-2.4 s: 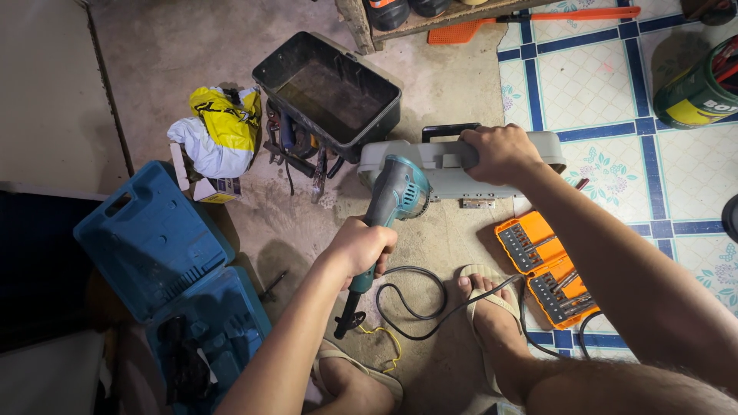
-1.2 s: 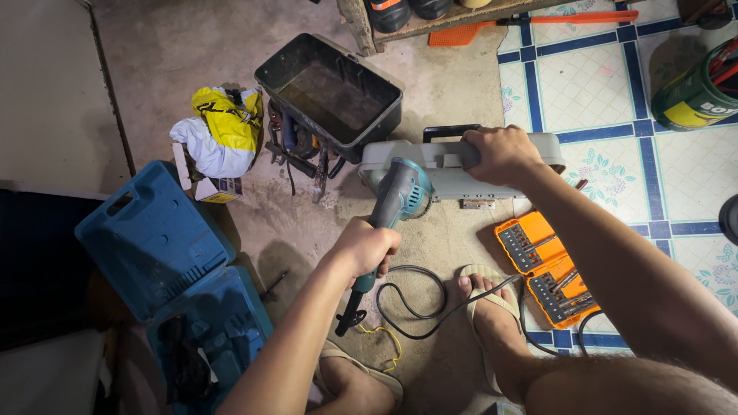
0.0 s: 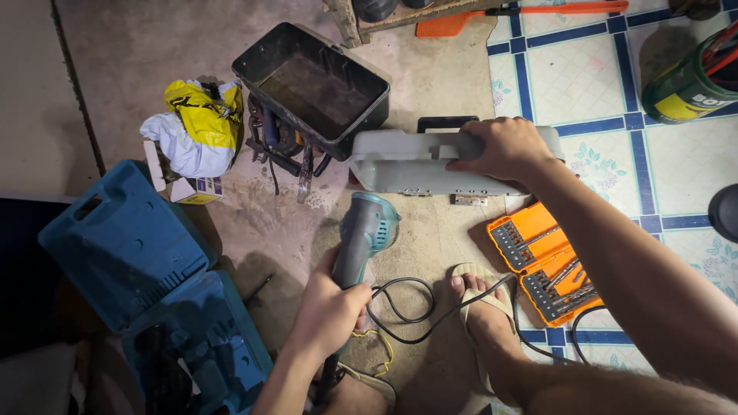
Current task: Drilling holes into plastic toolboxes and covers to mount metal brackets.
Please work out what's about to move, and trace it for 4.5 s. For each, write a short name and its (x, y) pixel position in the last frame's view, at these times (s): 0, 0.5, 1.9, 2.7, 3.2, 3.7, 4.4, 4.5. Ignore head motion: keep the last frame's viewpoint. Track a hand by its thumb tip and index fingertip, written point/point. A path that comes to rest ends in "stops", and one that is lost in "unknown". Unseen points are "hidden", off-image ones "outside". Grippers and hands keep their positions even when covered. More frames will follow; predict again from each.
teal corded electric drill: (360, 240) (376, 208) (392, 195) (400, 191) (402, 187) (400, 188) (370, 198) (366, 200)
gray plastic toolbox lid: (452, 159) (446, 162) (448, 162) (446, 161) (448, 159) (448, 157) (438, 164) (438, 165)
left hand: (366, 287)/(356, 247) (384, 259)/(383, 258) (398, 244)/(398, 242) (405, 241)/(404, 239) (406, 240)/(406, 236) (406, 239)/(405, 238) (380, 253)/(379, 249) (377, 253)/(376, 249)
right hand: (449, 174)/(465, 137) (455, 179)/(461, 141) (463, 138)/(465, 138) (461, 138)/(464, 138) (463, 137)/(464, 137) (461, 136)/(464, 137) (440, 181)/(461, 150) (443, 175)/(464, 153)

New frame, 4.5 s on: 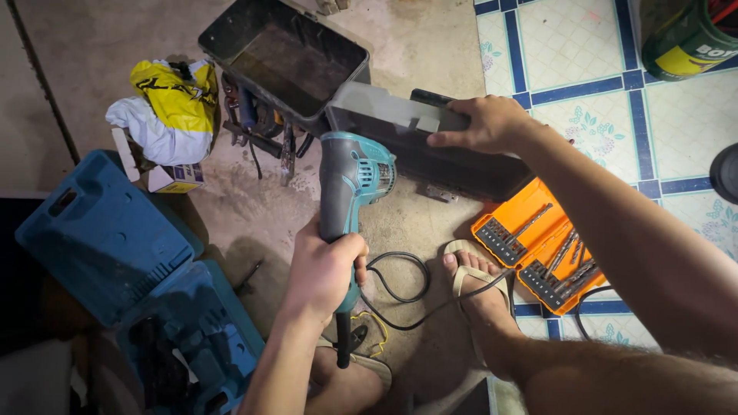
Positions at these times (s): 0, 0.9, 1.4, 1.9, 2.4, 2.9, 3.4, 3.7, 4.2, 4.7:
teal corded electric drill: (346, 182) (398, 184) (409, 174) (406, 172) (400, 180) (392, 182) (383, 190) (365, 220) (366, 223) (382, 199)
gray plastic toolbox lid: (427, 137) (431, 124) (416, 126) (419, 128) (415, 129) (415, 129) (416, 129) (417, 133) (416, 134) (411, 132)
left hand: (361, 239)/(360, 235) (407, 245)/(406, 239) (417, 231)/(417, 225) (413, 229)/(411, 227) (409, 237)/(409, 234) (403, 238)/(402, 237) (399, 245)/(399, 244) (377, 263)/(388, 241) (377, 268)/(385, 252) (393, 253)/(400, 226)
right hand: (431, 148)/(454, 122) (528, 122)/(524, 81) (508, 114)/(504, 78) (507, 114)/(503, 80) (508, 114)/(503, 82) (505, 116)/(501, 81) stops

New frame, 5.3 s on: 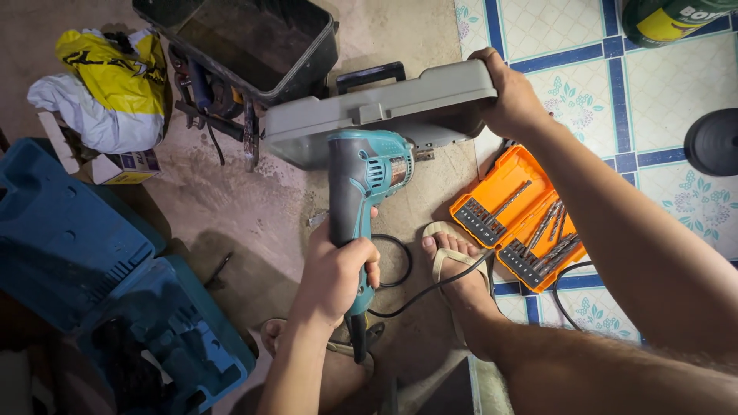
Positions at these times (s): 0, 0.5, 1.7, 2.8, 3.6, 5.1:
teal corded electric drill: (359, 181) (364, 177) (401, 155) (430, 113) (430, 105) (370, 162)
gray plastic toolbox lid: (379, 113) (376, 112) (370, 112) (372, 100) (370, 98) (384, 110)
left hand: (370, 243)/(376, 214) (374, 240)/(381, 212) (396, 210)/(393, 216) (405, 169)/(396, 179) (401, 165)/(391, 172) (354, 223)/(352, 220)
right hand: (476, 99)/(472, 60) (471, 94)/(469, 59) (469, 93)/(457, 45) (469, 82)/(464, 41) (471, 99)/(469, 79) (476, 103)/(480, 97)

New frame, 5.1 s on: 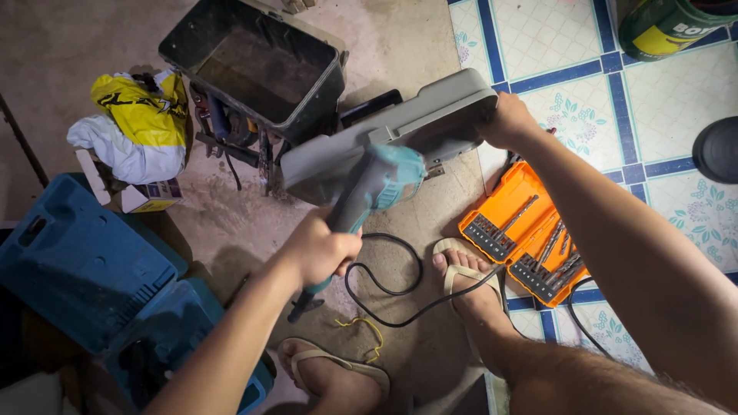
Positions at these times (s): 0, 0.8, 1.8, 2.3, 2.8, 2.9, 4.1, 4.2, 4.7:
teal corded electric drill: (371, 189) (365, 233) (368, 232) (338, 225) (318, 223) (315, 226) (311, 207) (312, 208) (317, 204)
gray plastic toolbox lid: (390, 134) (395, 143) (387, 142) (367, 138) stops
left hand: (357, 247)/(355, 244) (361, 294)/(364, 285) (357, 307)/(363, 270) (335, 300)/(337, 277) (323, 295)/(325, 268) (322, 294)/(323, 270) (322, 261)/(328, 244) stops
right hand: (479, 124)/(483, 119) (483, 125)/(483, 116) (472, 129)/(474, 107) (454, 111)/(446, 70) (433, 114)/(421, 92) (425, 128)/(410, 83) (415, 136)/(414, 98) stops

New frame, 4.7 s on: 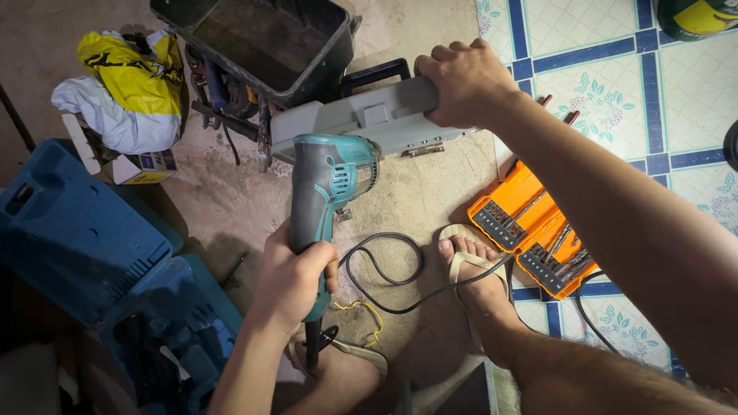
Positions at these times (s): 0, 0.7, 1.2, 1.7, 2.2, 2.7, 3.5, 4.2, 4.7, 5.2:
teal corded electric drill: (323, 184) (325, 183) (325, 185) (318, 179) (326, 176) (341, 174) (339, 180) (321, 189) (324, 180) (328, 180)
gray plastic toolbox lid: (375, 119) (375, 120) (375, 121) (374, 120) (412, 102) (412, 102) (383, 100) (377, 117) (382, 123) (381, 124)
left hand: (332, 246)/(337, 231) (333, 244)/(337, 231) (334, 247)/(338, 237) (329, 235)/(329, 230) (341, 231)/(341, 218) (357, 230)/(359, 211) (345, 241)/(344, 238) (329, 250)/(334, 245) (331, 244)/(336, 236) (334, 242)/(343, 228)
right hand: (430, 115)/(428, 73) (430, 115)/(427, 74) (432, 116)/(427, 75) (425, 117)/(409, 63) (353, 210)/(329, 105) (354, 207)/(334, 103) (380, 154)/(357, 74) (416, 113)/(425, 77) (406, 143)/(425, 99) (393, 142)/(428, 104)

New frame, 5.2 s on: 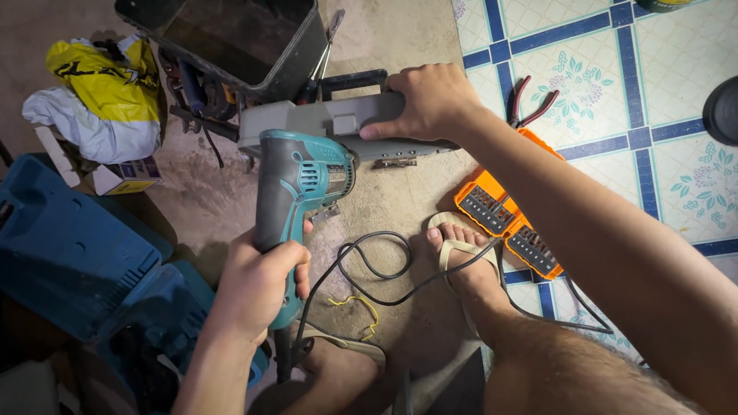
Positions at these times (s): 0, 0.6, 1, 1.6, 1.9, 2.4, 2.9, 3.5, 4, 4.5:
teal corded electric drill: (293, 184) (290, 181) (296, 183) (295, 183) (289, 181) (282, 182) stops
right hand: (363, 141)/(399, 99) (362, 141)/(396, 97) (362, 142)/(397, 97) (363, 142)/(394, 94) (362, 146)/(395, 97) (334, 169)/(341, 94) (335, 176)/(337, 96) stops

